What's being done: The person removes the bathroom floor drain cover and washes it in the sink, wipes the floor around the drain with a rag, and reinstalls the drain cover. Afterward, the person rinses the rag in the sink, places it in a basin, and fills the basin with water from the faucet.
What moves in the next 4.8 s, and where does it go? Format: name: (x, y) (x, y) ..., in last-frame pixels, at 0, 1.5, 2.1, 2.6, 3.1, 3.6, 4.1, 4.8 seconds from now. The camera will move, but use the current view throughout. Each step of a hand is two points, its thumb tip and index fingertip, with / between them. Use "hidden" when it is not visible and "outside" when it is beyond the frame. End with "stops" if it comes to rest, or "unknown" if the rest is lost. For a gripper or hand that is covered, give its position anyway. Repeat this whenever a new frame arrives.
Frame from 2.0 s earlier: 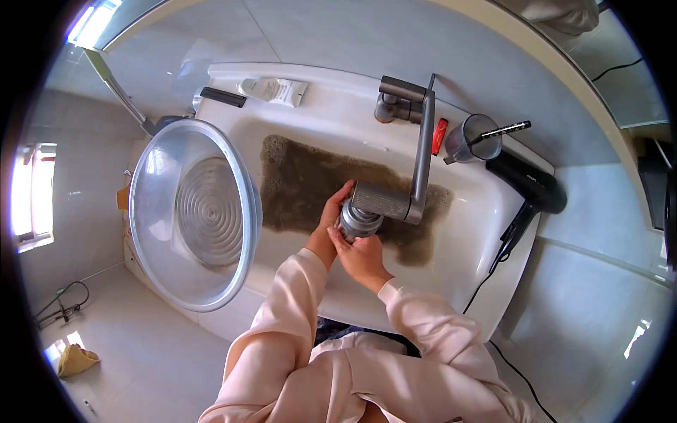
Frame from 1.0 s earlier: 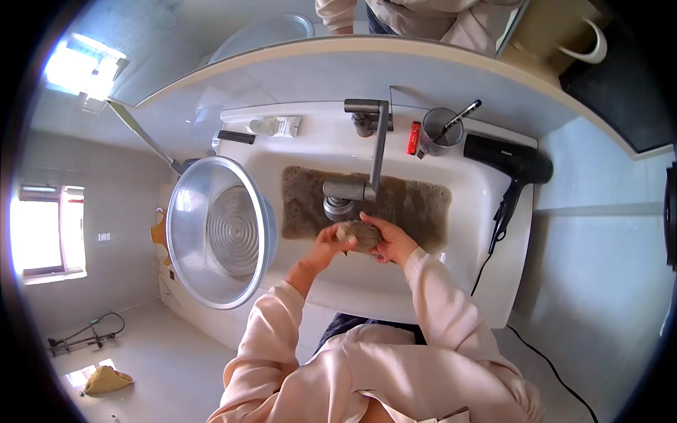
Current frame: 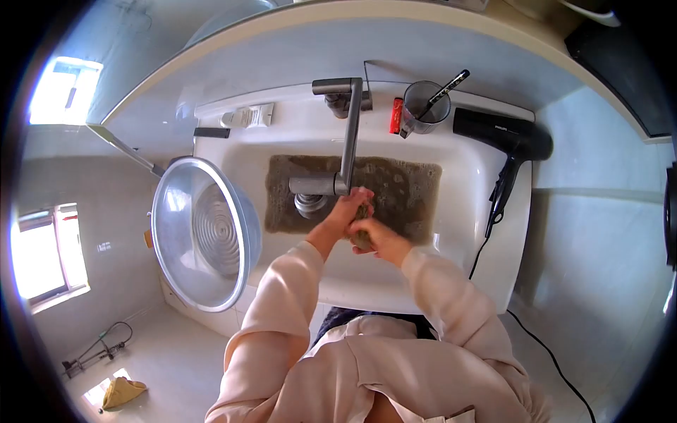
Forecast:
brownish-beige rag: (362, 225) (421, 216) (412, 213) (364, 231) (230, 319) (298, 251) (321, 253) (311, 278)
clear round plastic basin: (205, 233) (205, 233) (205, 233) (205, 233) (234, 260) (298, 257) (322, 258) (321, 262)
thin metal faucet lever: (367, 73) (367, 73) (367, 73) (367, 73) (367, 73) (370, 79) (376, 90) (367, 91)
left hand: (364, 191)/(372, 196) (341, 186)/(345, 176) (330, 211)/(322, 201) (204, 310)/(233, 287) (226, 335)/(220, 316) (258, 338)/(251, 309) (277, 339)/(270, 309) (274, 326)/(282, 309)
right hand: (353, 227)/(351, 231) (416, 215)/(414, 212) (396, 225)/(413, 208) (366, 250)/(379, 217) (254, 337)/(250, 296) (369, 70)/(375, 76) (382, 70)/(395, 63) (407, 285)/(365, 280)

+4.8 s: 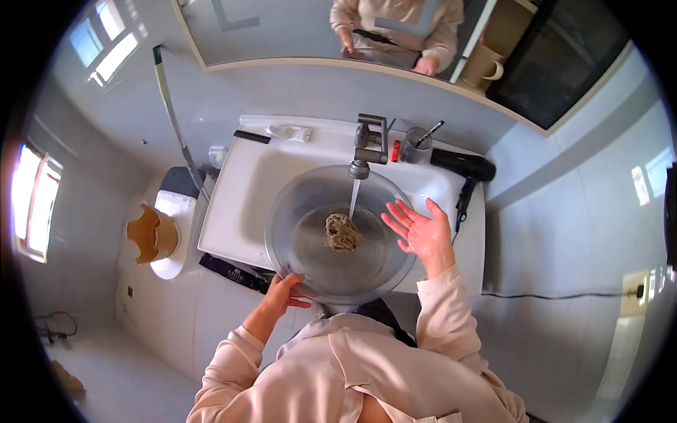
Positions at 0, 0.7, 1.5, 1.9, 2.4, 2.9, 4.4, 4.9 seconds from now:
brownish-beige rag: (342, 233) (332, 237) (331, 237) (334, 236) (333, 236) (333, 236) (325, 240) (326, 240)
left hand: (299, 278)/(303, 270) (297, 276)/(301, 273) (296, 277)/(301, 275) (297, 277)/(301, 275) (297, 277)/(300, 274) (296, 276)/(300, 274) (295, 276)/(289, 270) (296, 275)/(292, 266)
right hand: (426, 198)/(399, 202) (421, 205)/(377, 204) (397, 256)/(421, 241) (403, 262)/(421, 243) stops

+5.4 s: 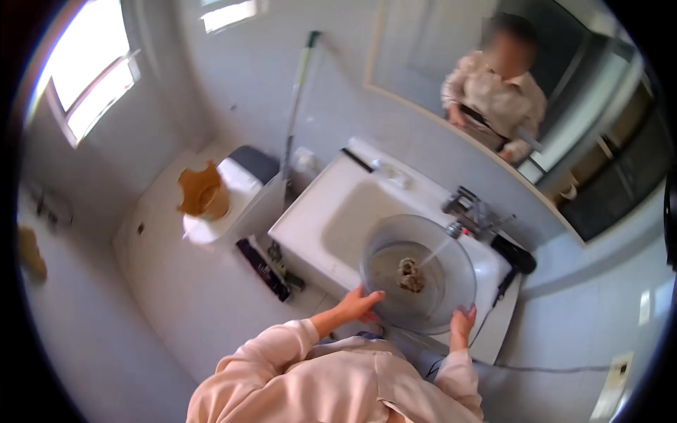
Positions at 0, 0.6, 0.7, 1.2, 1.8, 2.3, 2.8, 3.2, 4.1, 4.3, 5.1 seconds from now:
brownish-beige rag: (410, 275) (409, 276) (410, 275) (409, 276) (409, 275) (408, 276) (411, 276) (411, 276) (422, 287) (435, 298) (433, 297)
clear round plastic basin: (418, 274) (413, 274) (414, 274) (413, 272) (415, 269) (414, 271) (415, 274) (415, 274) (426, 294) (433, 306) (433, 311)
left hand: (382, 293)/(373, 291) (380, 292)/(373, 295) (380, 292)/(373, 295) (375, 291)/(371, 298) (370, 286)/(370, 292) (370, 287)/(369, 290) (372, 286)/(369, 290) (379, 293)/(373, 295) (381, 266)/(383, 249) (387, 270)/(391, 252) (389, 269)/(393, 252)
right hand: (456, 312)/(470, 303) (458, 311)/(471, 303) (458, 312)/(472, 303) (455, 313)/(470, 304) (459, 306)/(472, 299) (457, 308)/(470, 300) (458, 314)/(472, 305) (448, 314)/(450, 315) (455, 328)/(462, 317) (457, 341)/(465, 330) (457, 341)/(464, 331)

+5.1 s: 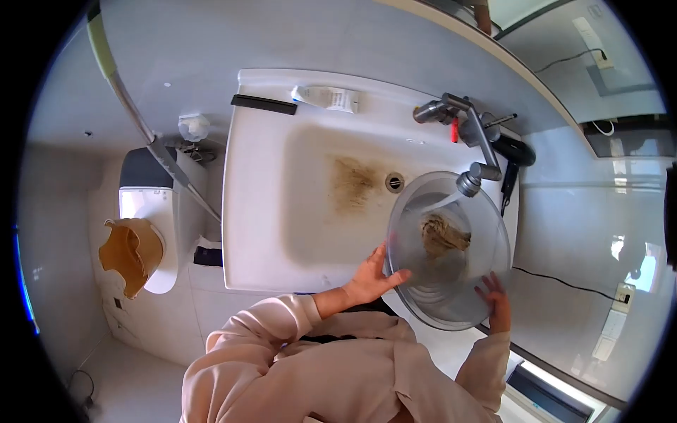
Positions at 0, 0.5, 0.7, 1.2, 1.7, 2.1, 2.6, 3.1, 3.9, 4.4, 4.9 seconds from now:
brownish-beige rag: (442, 236) (443, 235) (444, 235) (439, 227) (384, 177) (380, 185) (386, 177) (382, 181) (379, 183) (365, 181) (361, 175)
clear round plastic basin: (447, 251) (443, 251) (441, 251) (431, 238) (385, 197) (377, 196) (390, 195) stops
left hand: (404, 274)/(392, 236) (405, 272)/(394, 234) (405, 260)/(391, 228) (381, 251)/(379, 219) (345, 230)/(337, 193) (336, 221)/(329, 190) (372, 201)/(382, 163) (336, 185)/(325, 160) (382, 183)/(364, 164) (359, 174)/(365, 173) (351, 165)/(355, 166)
right hand: (491, 298)/(490, 275) (490, 299)/(491, 276) (489, 299)/(491, 277) (493, 285)/(492, 267) (501, 127)/(471, 129) (494, 100)/(466, 104) (400, 189)/(404, 167) (400, 201)/(401, 188) (387, 191)/(395, 177) (372, 183)/(371, 192) (361, 189)/(371, 175)

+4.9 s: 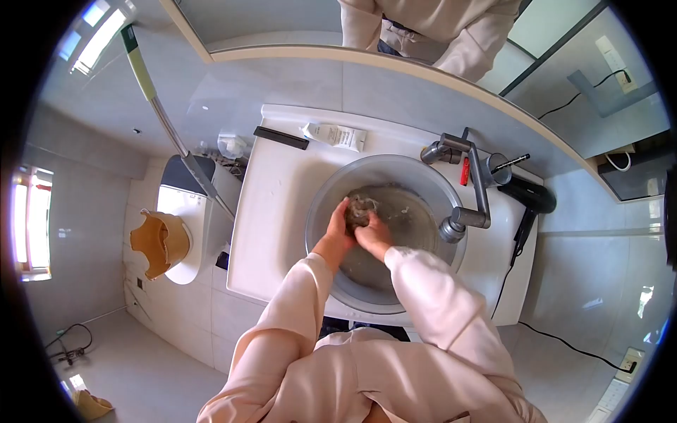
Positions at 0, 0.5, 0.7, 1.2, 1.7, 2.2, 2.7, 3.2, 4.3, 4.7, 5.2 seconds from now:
brownish-beige rag: (360, 211) (358, 224) (361, 224) (362, 224) (357, 221) (352, 218) (360, 225) (371, 233) (389, 246) (455, 267) (393, 285)
clear round plastic basin: (386, 234) (386, 234) (386, 234) (386, 234) (386, 234) (386, 234) (386, 234) (386, 234) (386, 234) (384, 234) (322, 251)
left hand: (350, 201)/(357, 202) (360, 213)/(365, 212) (353, 215)/(343, 202) (357, 206)/(367, 206) (356, 218)/(340, 205) (347, 204)/(363, 209) (356, 240)/(352, 206) (368, 245)/(370, 224) (345, 205)/(341, 186) (319, 205)/(314, 188) (263, 190)/(261, 166)
right hand: (356, 224)/(372, 213) (365, 216)/(366, 227) (373, 219)/(382, 217) (341, 232)/(347, 238) (354, 238)/(365, 214) (340, 228)/(346, 226) (367, 240)/(373, 218) (376, 203)/(370, 221) (389, 270)/(397, 257) (439, 284)/(443, 276) (389, 309)/(386, 304)

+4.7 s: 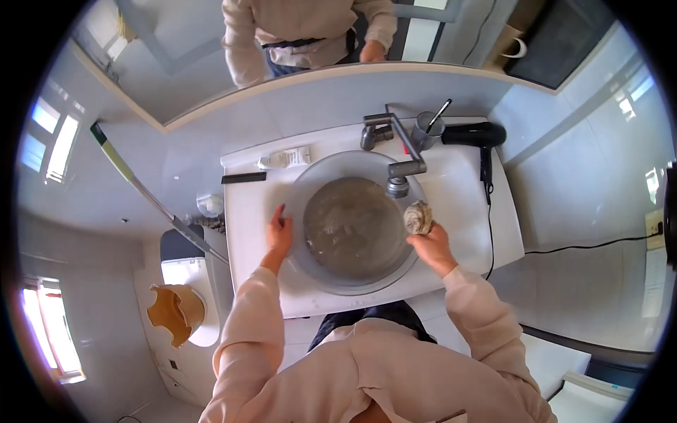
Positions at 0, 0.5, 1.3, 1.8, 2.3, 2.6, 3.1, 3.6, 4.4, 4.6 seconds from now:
brownish-beige rag: (418, 218) (375, 258) (345, 264) (333, 275) (367, 277) (376, 270) (401, 237) (389, 235) (395, 247) (409, 245)
clear round plastic basin: (354, 222) (299, 250) (267, 266) (264, 252) (303, 243) (312, 258) (338, 253) (350, 247) (360, 260) (374, 256)
left hand: (289, 218)/(281, 206) (232, 212)/(226, 196) (192, 225)/(188, 209) (211, 174)/(216, 157) (306, 120)/(297, 109) (284, 142)/(259, 131) (275, 272)/(271, 259) (298, 282)/(292, 269) (304, 296)/(301, 282) (321, 299)/(317, 285)
right hand: (410, 239)/(413, 231) (374, 278)/(373, 277) (347, 285)/(345, 290) (332, 297)/(334, 300) (369, 299)/(369, 302) (373, 292)/(374, 296) (405, 250)/(399, 244) (401, 137)/(398, 140) (401, 147)/(398, 155) (450, 208)/(452, 197)

